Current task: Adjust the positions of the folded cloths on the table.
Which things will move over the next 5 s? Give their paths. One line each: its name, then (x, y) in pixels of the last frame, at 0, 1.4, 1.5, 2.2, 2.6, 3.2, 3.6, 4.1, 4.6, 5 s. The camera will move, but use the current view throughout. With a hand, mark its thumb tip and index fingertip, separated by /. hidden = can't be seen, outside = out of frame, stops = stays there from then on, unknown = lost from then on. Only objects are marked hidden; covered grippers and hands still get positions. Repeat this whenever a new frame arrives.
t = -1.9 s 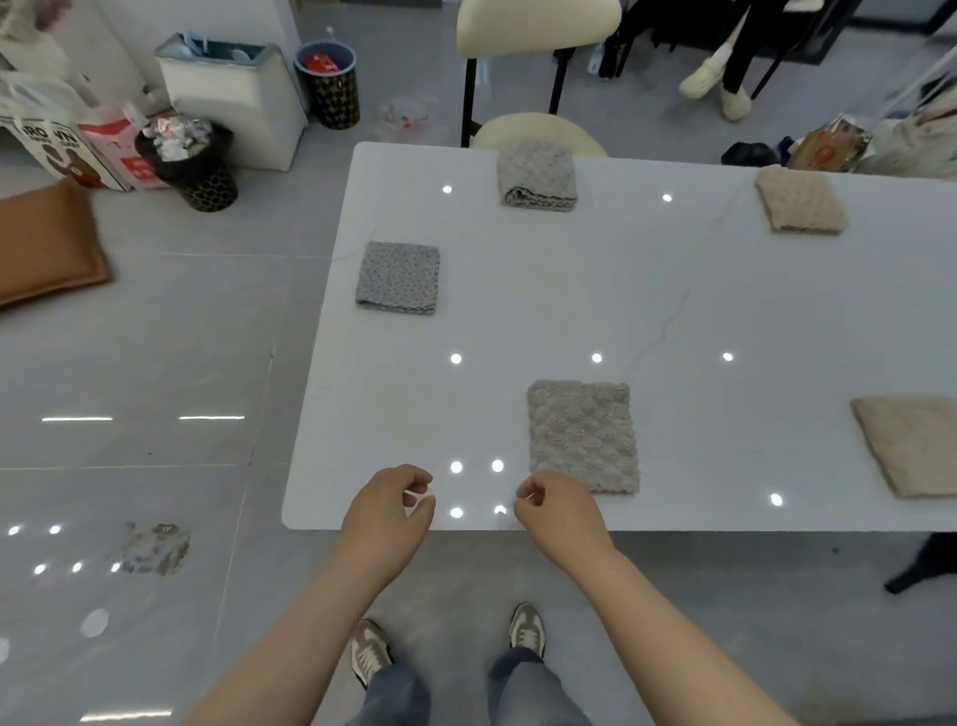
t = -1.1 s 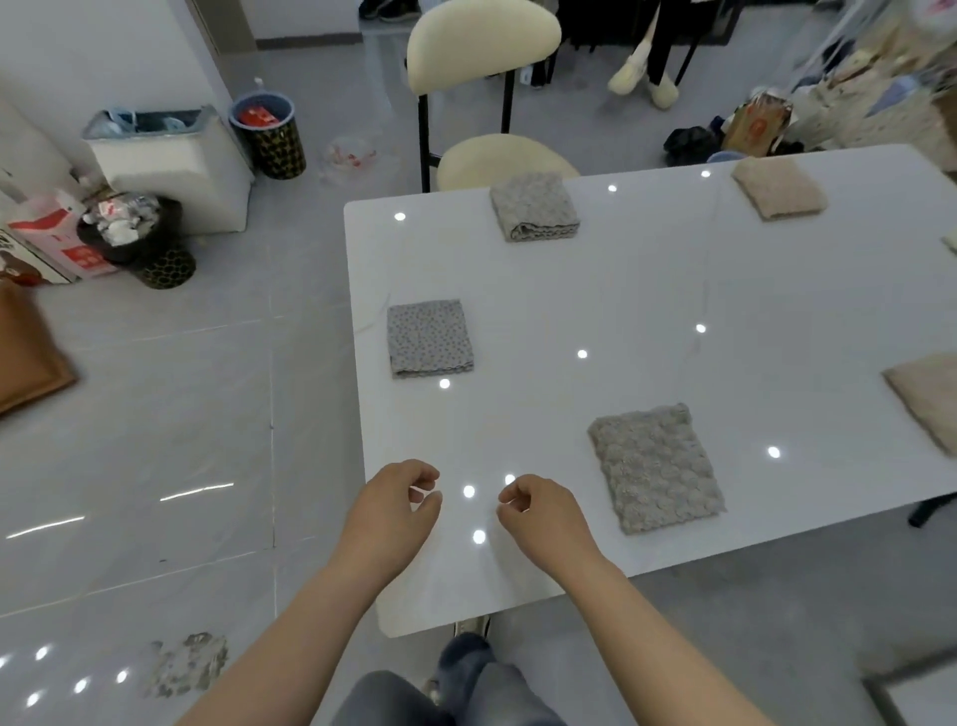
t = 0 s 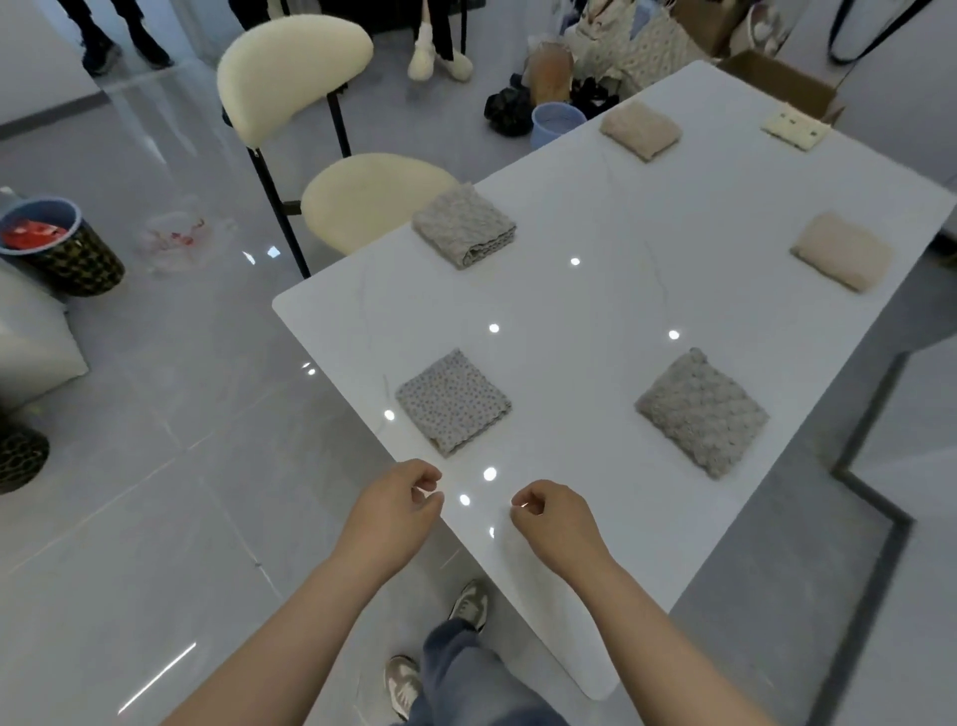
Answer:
left hand: (435, 486)/(440, 470) (395, 380)/(410, 374) (398, 384)/(416, 374) (408, 406)/(426, 386) (403, 411)/(424, 383) (402, 398)/(421, 375) (406, 395)/(425, 377) (401, 419)/(433, 394) (404, 409)/(426, 382) (354, 371)/(377, 353)
right hand: (520, 504)/(512, 501) (450, 444)/(455, 442) (447, 438)/(459, 443) (464, 457)/(475, 453) (461, 460)/(471, 457) (467, 453)/(472, 444) (461, 445)/(469, 434) (450, 452)/(468, 422) (453, 452)/(476, 427) (413, 411)/(437, 391)

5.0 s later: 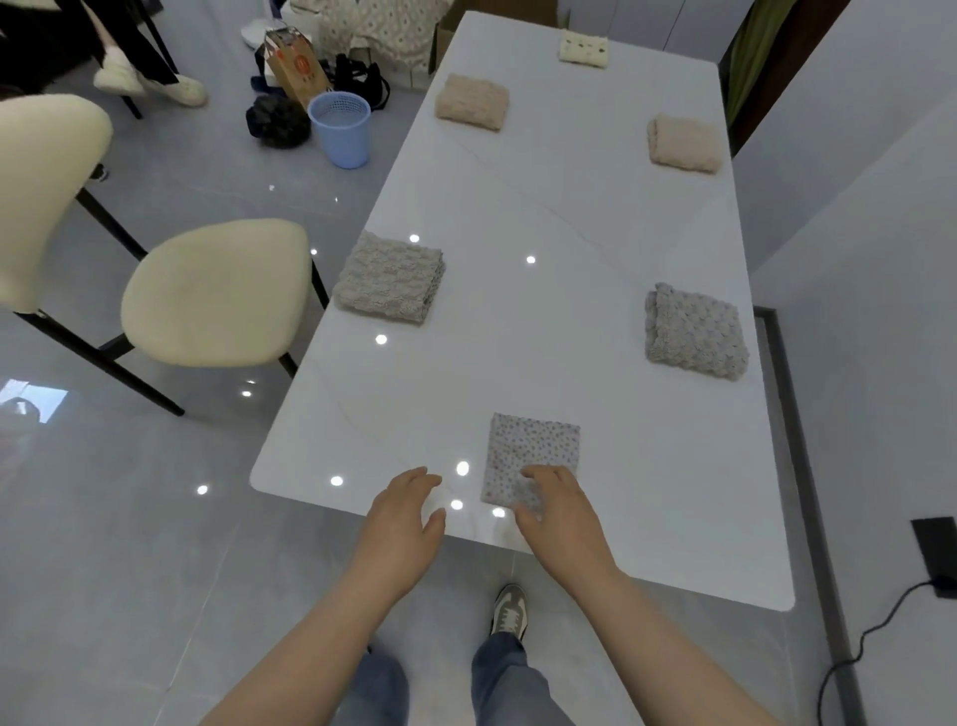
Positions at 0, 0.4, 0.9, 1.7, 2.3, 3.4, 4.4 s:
gray-beige textured folded cloth: (389, 277) (389, 277) (389, 277) (389, 277) (389, 277) (389, 275) (411, 271)
left hand: (438, 502)/(437, 465) (314, 489)/(326, 463) (295, 390)/(308, 375) (295, 265)/(314, 266) (351, 247)/(372, 251) (401, 233)/(406, 237) (420, 236)/(433, 244)
right hand: (519, 498)/(520, 462) (399, 503)/(410, 469) (375, 411)/(389, 390) (345, 321)/(363, 316) (378, 310)/(393, 315) (392, 291)/(405, 322) (414, 284)/(428, 302)

